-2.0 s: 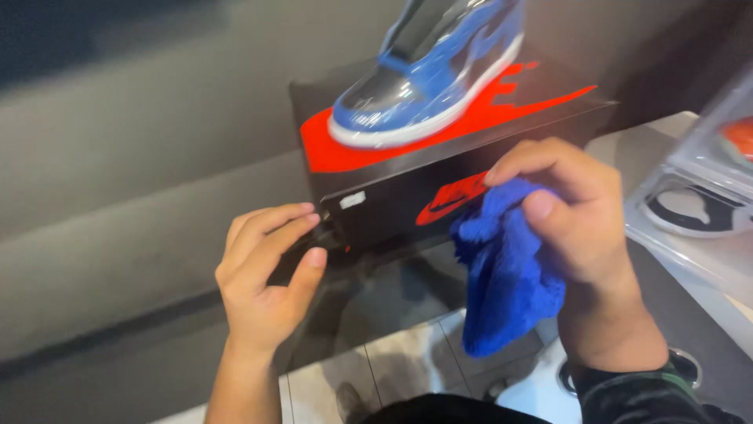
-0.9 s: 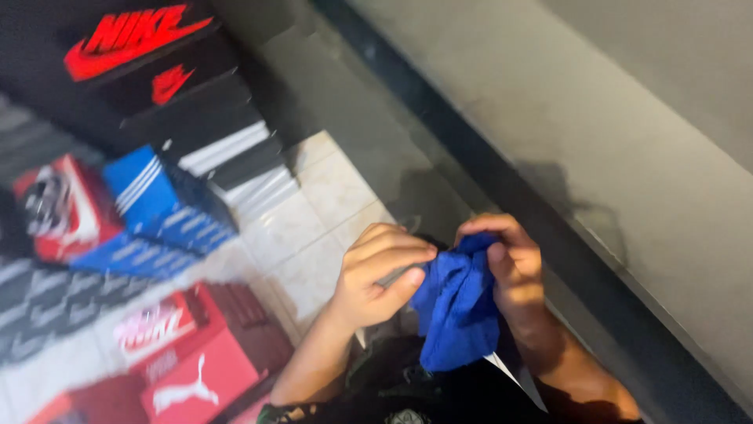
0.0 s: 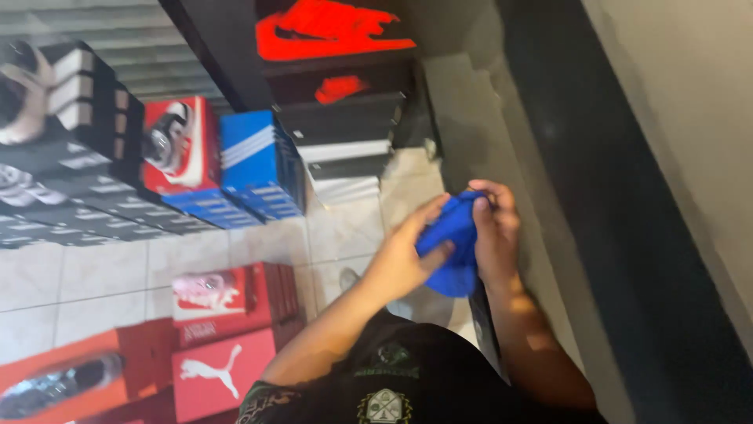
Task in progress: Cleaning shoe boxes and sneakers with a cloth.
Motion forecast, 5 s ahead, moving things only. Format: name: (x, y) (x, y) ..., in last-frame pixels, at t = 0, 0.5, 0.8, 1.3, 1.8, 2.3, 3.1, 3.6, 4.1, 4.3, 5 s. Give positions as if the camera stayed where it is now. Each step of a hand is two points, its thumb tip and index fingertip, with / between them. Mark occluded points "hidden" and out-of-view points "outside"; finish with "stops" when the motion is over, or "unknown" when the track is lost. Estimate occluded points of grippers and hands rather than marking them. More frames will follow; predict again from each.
blue cleaning cloth: (453, 244) (474, 135) (465, 95) (475, 103) (465, 88) (486, 71) (446, 62) (510, 73) (521, 94) (442, 93) (440, 127)
left hand: (452, 244)/(447, 190) (435, 138)/(433, 113) (411, 100)/(405, 78) (398, 106)/(390, 67) (374, 107)/(368, 74) (363, 104)/(356, 72) (359, 102)/(351, 72) (358, 99)/(351, 70) (366, 104)/(359, 73) (358, 101)/(358, 73) (360, 96)/(361, 69)
right hand: (483, 198)/(476, 186) (484, 125)/(500, 94) (484, 84)/(496, 48) (484, 119)/(493, 64) (457, 111)/(465, 67) (475, 91)/(486, 52) (419, 89)/(432, 37) (476, 80)/(505, 44) (494, 112)/(511, 72) (393, 131)/(397, 85) (398, 171)/(396, 126)

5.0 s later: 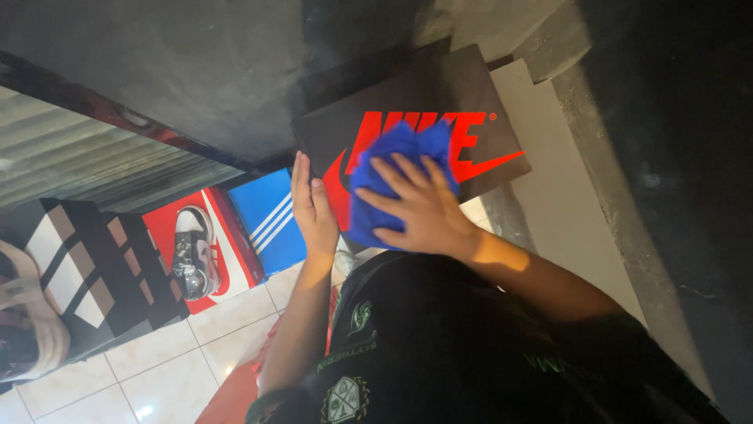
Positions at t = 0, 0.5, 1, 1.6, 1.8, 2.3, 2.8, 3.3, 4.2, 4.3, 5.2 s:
blue cleaning cloth: (400, 177) (400, 148) (432, 103) (338, 124) (369, 142) (402, 105) (408, 128) (441, 152) (390, 129) (381, 165) (459, 86)
black Nike shoe box with red logo: (412, 146) (412, 146) (412, 146) (412, 146) (412, 146) (412, 146) (412, 146) (412, 146) (402, 153) (395, 159) (414, 157)
left hand: (314, 181)/(303, 156) (313, 182)/(302, 159) (311, 179)/(300, 156) (309, 181)/(304, 156) (311, 181)/(301, 156) (317, 181)/(306, 158) (319, 178)/(309, 157) (317, 178)/(307, 157) (304, 187)/(291, 147) (315, 176)/(287, 146) (335, 174)/(302, 149)
right hand: (378, 234)/(357, 195) (370, 195)/(355, 157) (396, 139)/(388, 97) (326, 163)/(299, 132) (364, 193)/(336, 167) (378, 145)/(357, 113) (395, 174)/(371, 141) (423, 204)/(402, 166) (374, 179)/(351, 146) (371, 218)/(343, 189) (448, 126)/(429, 83)

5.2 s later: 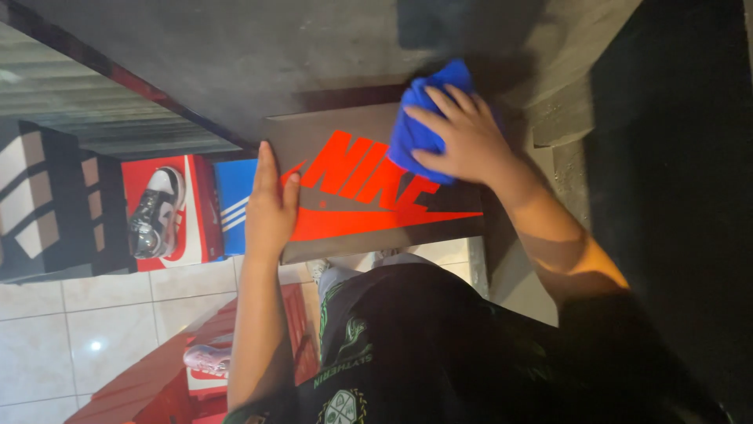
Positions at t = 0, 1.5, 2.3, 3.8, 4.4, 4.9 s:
blue cleaning cloth: (438, 121) (383, 117) (407, 118) (428, 122) (293, 132) (289, 144)
black Nike shoe box with red logo: (376, 180) (344, 187) (347, 188) (337, 185) (330, 188) (316, 180)
left hand: (295, 178)/(265, 144) (266, 182)/(244, 150) (266, 182)/(246, 151) (258, 179)/(242, 149) (260, 178)/(244, 148) (248, 177)/(246, 142)
right hand: (418, 157)/(409, 110) (359, 134)/(361, 113) (378, 133)/(386, 116) (408, 135)/(404, 117) (272, 148)/(259, 116) (266, 196)/(245, 155)

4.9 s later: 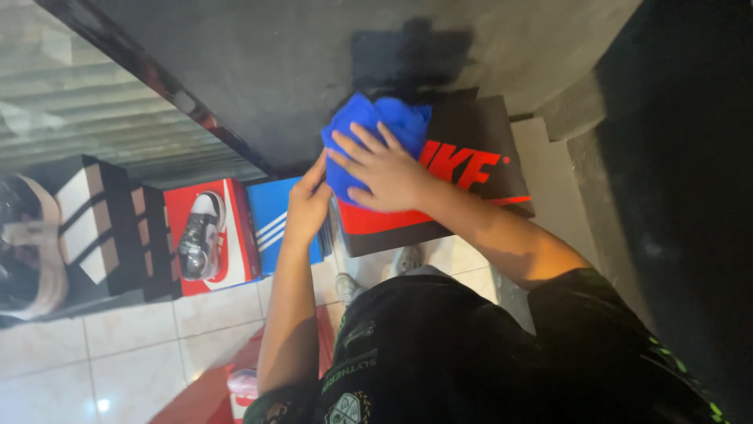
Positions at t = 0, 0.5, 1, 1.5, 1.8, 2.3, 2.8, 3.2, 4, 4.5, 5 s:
blue cleaning cloth: (371, 145) (350, 158) (376, 184) (409, 166) (488, 140) (502, 189) (493, 131) (503, 182) (484, 129) (506, 188) (514, 178)
black Nike shoe box with red logo: (427, 174) (427, 174) (427, 174) (427, 174) (417, 175) (423, 185) (411, 183) (409, 179) (404, 181) (406, 174) (417, 167)
left hand: (331, 179)/(329, 147) (323, 183)/(327, 174) (323, 180)/(314, 157) (326, 182)/(309, 153) (322, 184)/(311, 155) (327, 198)/(313, 169) (329, 185)/(307, 168) (327, 183)/(306, 166) (325, 182)/(305, 166) (328, 175)/(307, 158) (339, 174)/(314, 153)
right hand: (350, 195)/(331, 157) (333, 205)/(308, 169) (345, 236)/(328, 196) (374, 212)/(358, 174) (454, 169)/(454, 128) (479, 223)/(473, 181) (490, 121)/(482, 121) (507, 179)/(493, 176) (487, 115)/(478, 107) (509, 178)/(501, 173) (496, 209)/(510, 169)

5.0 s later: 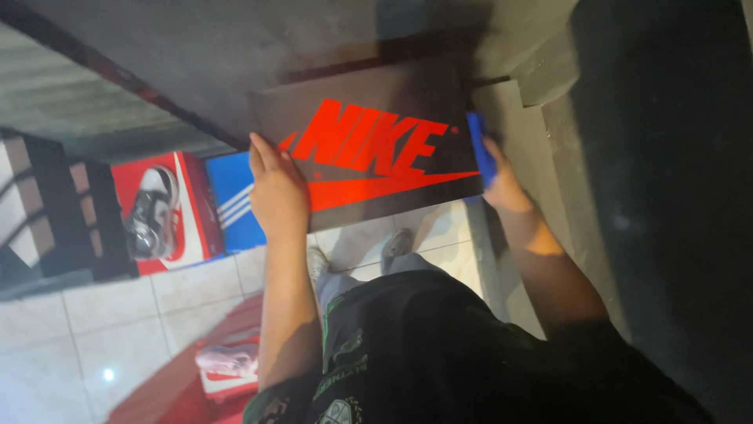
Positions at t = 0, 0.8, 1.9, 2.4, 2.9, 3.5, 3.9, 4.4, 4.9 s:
blue cleaning cloth: (481, 150) (454, 185) (439, 184) (442, 178) (440, 180) (414, 228) (407, 137) (347, 159) (336, 170)
black Nike shoe box with red logo: (367, 145) (432, 114) stops
left hand: (284, 157)/(253, 136) (387, 55)/(370, 49) (387, 52)/(367, 50) (385, 53)/(365, 51) (384, 51)/(364, 51) (393, 45)/(393, 22) (412, 186)/(425, 138) (350, 192)/(333, 147) (350, 192)/(329, 170)
right hand: (464, 184)/(476, 140) (477, 168)/(492, 175) (449, 168)/(444, 156) (457, 155)/(447, 144) (462, 157)/(453, 154) (455, 214)/(423, 201) (452, 107)/(411, 97) (430, 143)/(429, 95) (425, 145)/(425, 95)

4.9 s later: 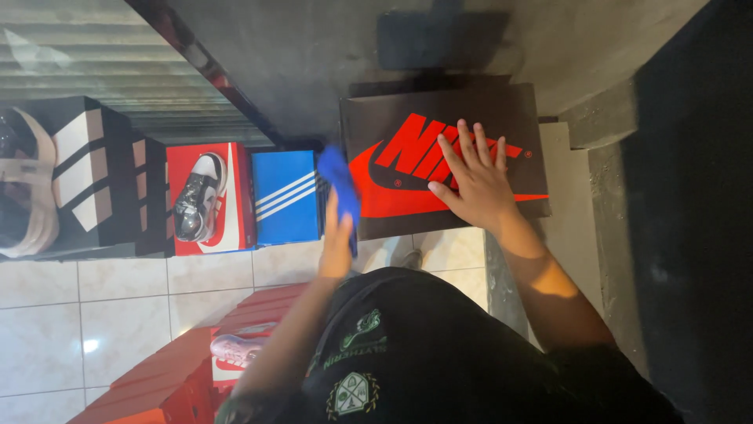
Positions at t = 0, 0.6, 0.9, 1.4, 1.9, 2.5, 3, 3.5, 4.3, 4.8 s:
blue cleaning cloth: (341, 192) (340, 156) (337, 144) (339, 191) (414, 149) (407, 90) (495, 87) (431, 94) (526, 139) (576, 127)
black Nike shoe box with red logo: (445, 160) (445, 160) (445, 160) (445, 160) (445, 160) (445, 160) (445, 160) (445, 160) (437, 152) (454, 145)
left hand: (349, 216)/(335, 190) (349, 184)/(333, 157) (344, 164)/(329, 140) (349, 225)/(332, 194) (404, 168)/(410, 144) (384, 170)/(376, 140) (378, 165)/(373, 139) (383, 164)/(378, 137) (371, 154)/(333, 122) (364, 138)/(341, 98)
right hand: (431, 186)/(440, 138) (431, 186)/(444, 137) (426, 190)/(438, 139) (425, 190)/(438, 136) (438, 185)/(442, 146) (378, 84)/(388, 84) (461, 72)/(471, 77) (409, 122)/(402, 91) (506, 157)/(540, 123) (566, 142)/(571, 133)

